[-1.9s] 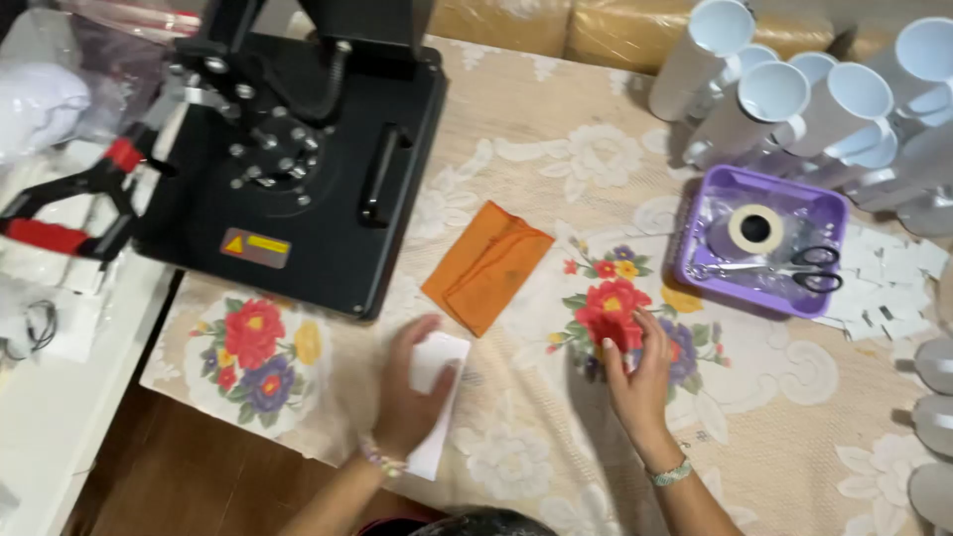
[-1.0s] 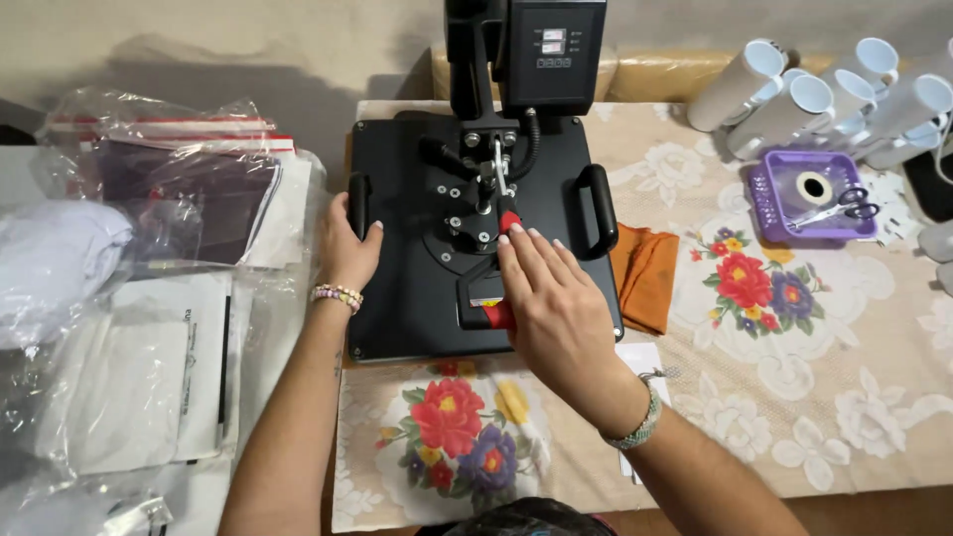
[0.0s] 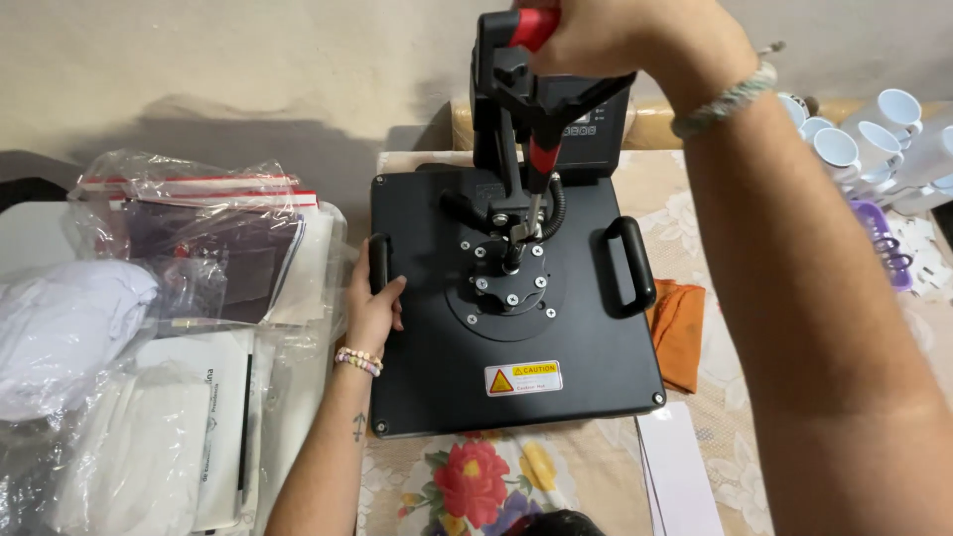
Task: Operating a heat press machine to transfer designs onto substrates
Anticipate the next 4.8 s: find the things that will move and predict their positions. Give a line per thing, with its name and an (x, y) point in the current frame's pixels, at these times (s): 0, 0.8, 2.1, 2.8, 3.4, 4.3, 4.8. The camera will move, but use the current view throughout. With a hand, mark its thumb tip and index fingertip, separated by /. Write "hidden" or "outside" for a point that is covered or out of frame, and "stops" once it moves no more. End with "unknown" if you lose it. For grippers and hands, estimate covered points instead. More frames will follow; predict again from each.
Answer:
black swing-away heat press: (509, 275) (505, 277) (628, 166) (630, 178) stops
brown Teflon sheet: hidden hidden (498, 309) (501, 317) (499, 306) (530, 460) outside
left hand: (402, 280)/(368, 240) (396, 278)/(383, 260) (662, 233)/(633, 241) (420, 462)/(410, 440) (378, 397)/(373, 395) outside (379, 521)/(378, 522)
right hand: (552, 62)/(553, 54) (675, 153)/(705, 72) (669, 447)/(679, 420) (621, 394)/(617, 378) (662, 323)/(663, 317) outside (655, 529)/(655, 525)

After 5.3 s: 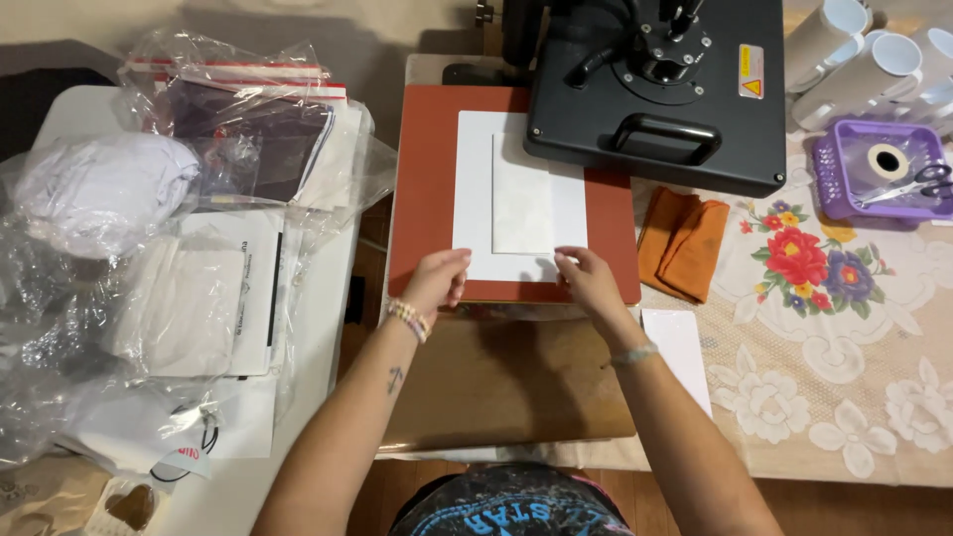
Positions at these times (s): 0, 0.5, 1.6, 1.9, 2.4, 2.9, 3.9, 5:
brown Teflon sheet: (506, 380) (506, 380) (506, 380) (506, 380) (506, 380) (506, 380) (485, 371) (505, 350)
small white rectangular substrate with transfer paper: (523, 195) (523, 195) (493, 157) (501, 213) (538, 200) (538, 192) stops
left hand: (467, 258)/(468, 257) (489, 188)/(479, 197) (478, 195)/(476, 197) (535, 222)/(529, 225) (501, 225)/(494, 220) (442, 332)/(445, 319) (392, 398)/(364, 394) (343, 353)/(347, 350)
right hand: (558, 257)/(556, 252) (569, 189)/(561, 205) (543, 196)/(536, 202) (594, 199)/(583, 199) (567, 266)/(567, 247) (505, 285)/(528, 244) (598, 360)/(604, 346) (640, 450)/(651, 460)

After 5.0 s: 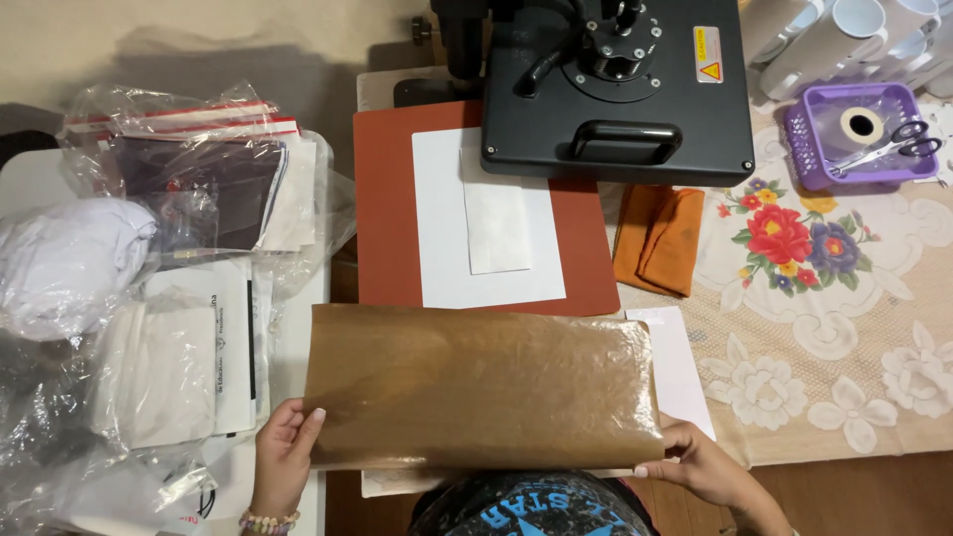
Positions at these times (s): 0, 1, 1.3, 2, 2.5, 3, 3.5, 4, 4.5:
black swing-away heat press: (616, 67) (616, 67) (616, 67) (616, 67) (616, 67) (616, 67) (622, 64) (622, 71) (594, 138)
brown Teflon sheet: (484, 387) (490, 295) (486, 271) (482, 222) (476, 220) (491, 220) (476, 215) (474, 220) (474, 274)
left hand: (320, 411)/(324, 406) (355, 246)/(351, 249) (349, 211)/(343, 216) (427, 286)/(405, 254) (388, 324)/(384, 289) (425, 289)/(421, 251) (643, 178)/(650, 126) (642, 159)/(627, 125) (560, 196)/(538, 194)
right hand: (633, 472)/(645, 480) (620, 394)/(620, 388) (636, 349)/(630, 344) (620, 311)/(634, 299) (614, 294)/(626, 280) (612, 305)/(612, 302) (624, 329)/(615, 308) (622, 335)/(615, 309) (617, 352)/(618, 319)

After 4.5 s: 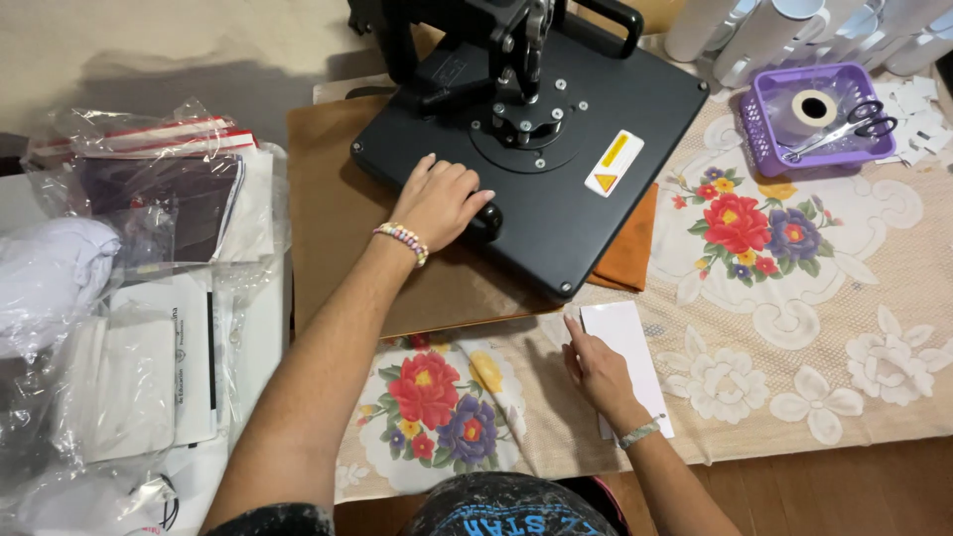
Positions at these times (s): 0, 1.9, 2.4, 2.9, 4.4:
black swing-away heat press: (524, 134) (425, 180) (424, 181) (394, 187) (374, 182)
left hand: (490, 194)/(472, 193) (298, 181)/(269, 138) (296, 186)/(269, 142) (292, 196)/(265, 145) (417, 246)/(399, 202)

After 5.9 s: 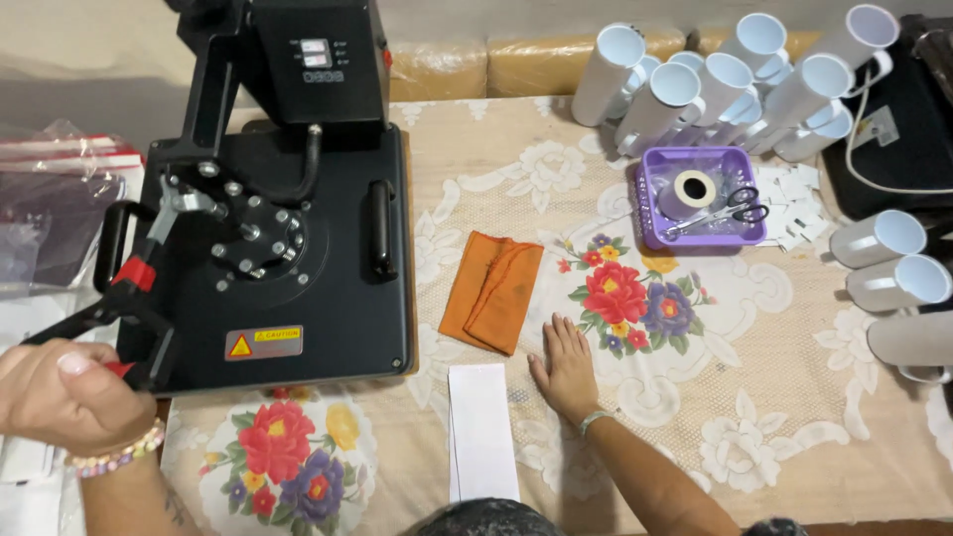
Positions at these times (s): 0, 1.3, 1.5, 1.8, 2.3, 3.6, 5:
black swing-away heat press: (261, 241) (211, 260) (180, 270) (106, 301) (76, 299) (94, 292) (67, 287)
left hand: (67, 355)/(117, 373) (77, 369)/(132, 373) (88, 372)/(126, 385) (70, 393)/(99, 356) (83, 382)/(107, 345) (100, 370)/(112, 344) (79, 394)/(106, 358)
right hand: (532, 354)/(545, 322) (509, 332)/(531, 307) (372, 370)/(387, 320) (122, 487)/(120, 405) (116, 458)/(100, 398) (130, 450)/(104, 398) (313, 140)/(326, 89)

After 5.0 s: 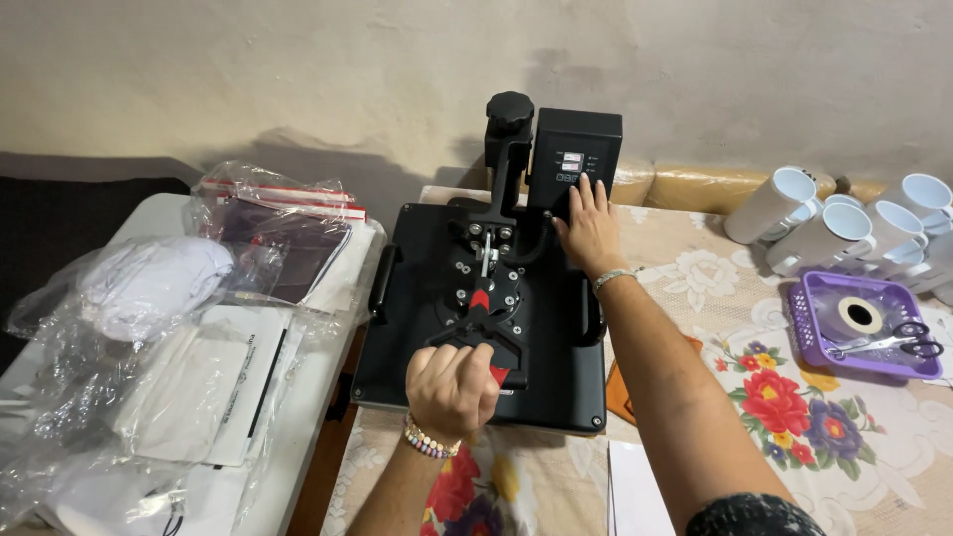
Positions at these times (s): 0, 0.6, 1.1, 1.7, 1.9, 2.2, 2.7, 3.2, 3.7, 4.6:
black swing-away heat press: (485, 292) (481, 295) (516, 302) (534, 306) (535, 309) (532, 316) (512, 333) (505, 332) (502, 333) (503, 316)
left hand: (481, 369)/(487, 348) (498, 372)/(489, 348) (512, 368)/(484, 368) (486, 350)/(475, 374) (488, 351)/(475, 377) (490, 352)/(476, 376) (493, 356)/(478, 372) stops
right hand: (552, 220)/(572, 185) (658, 339)/(681, 320) (666, 435)/(687, 416) (666, 444)/(679, 418) (668, 451)/(679, 423) (693, 481)/(720, 457) (705, 497)/(726, 470) stops

